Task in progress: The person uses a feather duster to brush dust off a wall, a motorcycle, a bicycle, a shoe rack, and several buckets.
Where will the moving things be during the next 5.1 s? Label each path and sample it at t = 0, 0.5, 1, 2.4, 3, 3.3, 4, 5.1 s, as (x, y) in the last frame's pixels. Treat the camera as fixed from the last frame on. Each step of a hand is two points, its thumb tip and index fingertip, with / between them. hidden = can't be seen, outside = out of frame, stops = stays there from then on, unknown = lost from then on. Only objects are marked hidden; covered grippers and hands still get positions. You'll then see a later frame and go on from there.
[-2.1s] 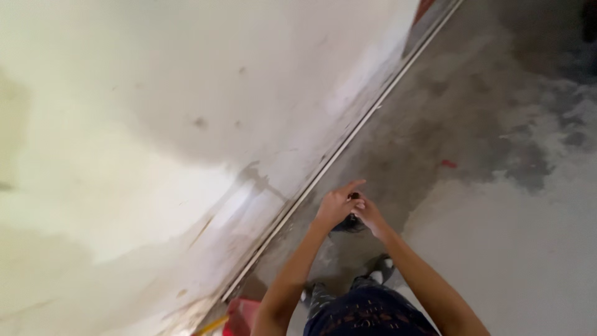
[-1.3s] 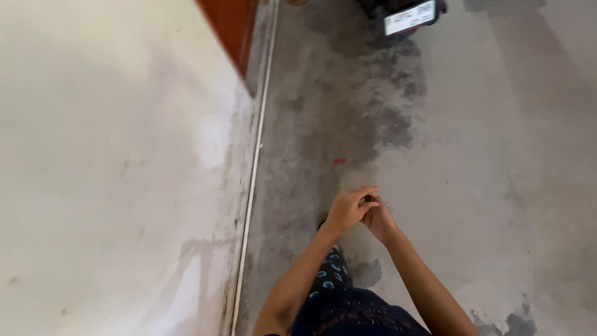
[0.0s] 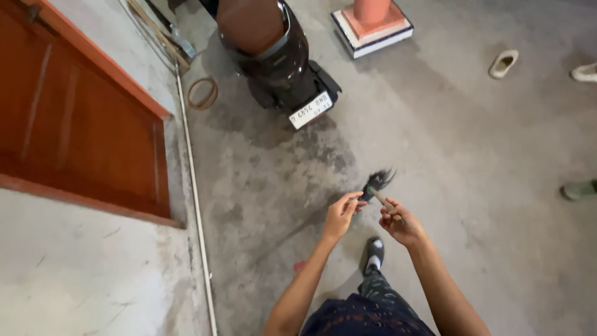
black-bristled duster broom with wooden handle: (378, 195) (399, 143) (386, 92) outside outside outside outside outside
left hand: (355, 201)/(361, 193) (376, 125)/(380, 121) (354, 63)/(359, 61) outside outside outside outside outside
right hand: (391, 212)/(388, 199) (411, 132)/(404, 130) (396, 68)/(386, 70) outside outside outside outside outside

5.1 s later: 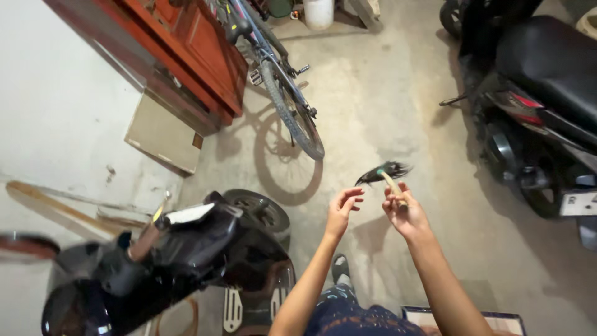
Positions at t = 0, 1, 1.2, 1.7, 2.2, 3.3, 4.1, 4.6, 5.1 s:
black-bristled duster broom with wooden handle: (389, 181) (384, 81) (395, 50) (397, 21) outside outside outside outside outside
left hand: (353, 198)/(359, 190) (354, 78)/(359, 74) (366, 50)/(370, 45) (360, 16)/(364, 15) outside outside outside outside outside
right hand: (396, 197)/(401, 184) (396, 74)/(398, 68) (409, 38)/(408, 36) (410, 10)/(407, 11) outside outside outside outside outside

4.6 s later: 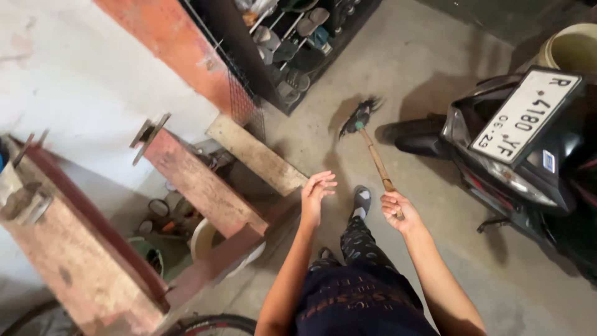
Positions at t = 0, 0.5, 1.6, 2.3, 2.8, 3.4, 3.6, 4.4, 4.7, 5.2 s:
black-bristled duster broom with wooden handle: (372, 151) (384, 79) (336, 14) (351, 26) (371, 37) (395, 32) (359, 21) (436, 39) (426, 12) outside
left hand: (322, 182)/(328, 173) (342, 97)/(349, 94) outside outside outside outside outside outside outside outside
right hand: (388, 192)/(394, 197) (402, 120)/(409, 125) (341, 44)/(340, 44) (354, 53)/(354, 54) (372, 59)/(373, 60) (378, 64)/(387, 62) (356, 53)/(361, 49) (429, 55)/(419, 63) (409, 38)/(416, 41) (387, 10)/(386, 13)

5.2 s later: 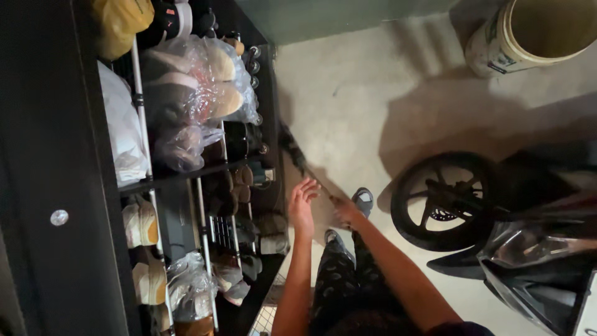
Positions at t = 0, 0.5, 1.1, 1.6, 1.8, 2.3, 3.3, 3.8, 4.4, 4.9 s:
black-bristled duster broom with wooden handle: (311, 175) (401, 149) (325, 138) (317, 118) (354, 115) (373, 108) (382, 104) (339, 91) (324, 64) (411, 91)
left hand: (299, 192)/(307, 181) (309, 174)/(318, 163) (301, 148)/(312, 140) (275, 112)/(289, 108) (274, 105)/(287, 103) (289, 100)/(302, 97) (294, 94)/(306, 93) (299, 96)/(312, 94) (284, 98)/(293, 94) (302, 91)/(312, 87)
right hand: (330, 204)/(328, 194) (418, 191)/(414, 194) (344, 186)/(342, 178) (332, 153)/(330, 152) (367, 165)/(362, 166) (369, 161)/(364, 166) (385, 153)/(385, 158) (346, 155)/(345, 146) (332, 101)/(328, 104) (396, 138)/(399, 147)

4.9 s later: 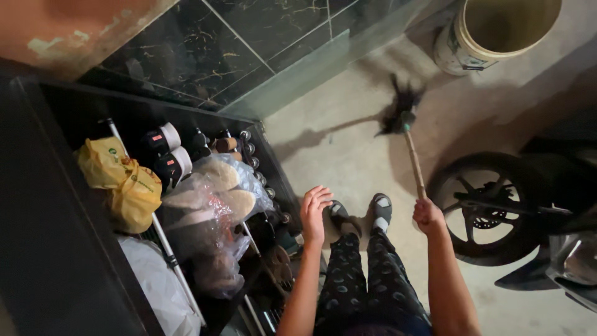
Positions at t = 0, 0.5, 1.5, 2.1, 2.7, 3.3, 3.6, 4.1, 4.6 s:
black-bristled duster broom with wooden handle: (410, 145) (334, 158) (412, 141) (330, 174) (369, 175) (388, 165) (315, 193) (365, 183) (437, 164)
left hand: (314, 197)/(321, 187) (317, 194)/(323, 184) (315, 189)/(322, 179) (324, 194)/(331, 184) (318, 201)/(325, 190) (333, 199)/(339, 188) (329, 197)/(335, 187) (317, 200)/(323, 189) (329, 202)/(335, 192)
right hand: (416, 193)/(422, 201) (360, 215)/(359, 204) (415, 190)/(419, 191) (359, 226)/(354, 218) (403, 219)/(397, 217) (397, 232)/(395, 226) (346, 236)/(341, 235) (399, 230)/(393, 230) (436, 223)/(436, 210)

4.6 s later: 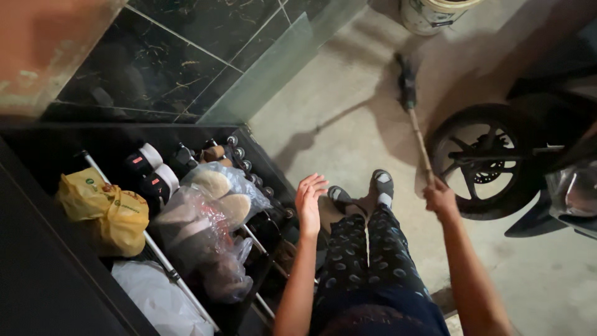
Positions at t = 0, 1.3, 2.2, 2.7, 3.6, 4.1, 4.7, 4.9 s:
black-bristled duster broom with wooden handle: (415, 126) (461, 138) (373, 189) (476, 132) (371, 186) (470, 131) (371, 140) (319, 137)
left hand: (310, 186)/(315, 175) (361, 209)/(361, 194) (379, 214)/(379, 198) (381, 213)/(382, 197) (379, 208)/(379, 193) (382, 203)/(382, 188) (370, 151)/(373, 139) (349, 123)/(352, 114)
right hand: (426, 185)/(425, 172) (484, 185)/(480, 170) (409, 223)/(405, 222) (493, 170)/(483, 178) (404, 210)/(398, 211) (486, 177)/(487, 180) (399, 190)/(395, 191) (354, 182)/(354, 188)

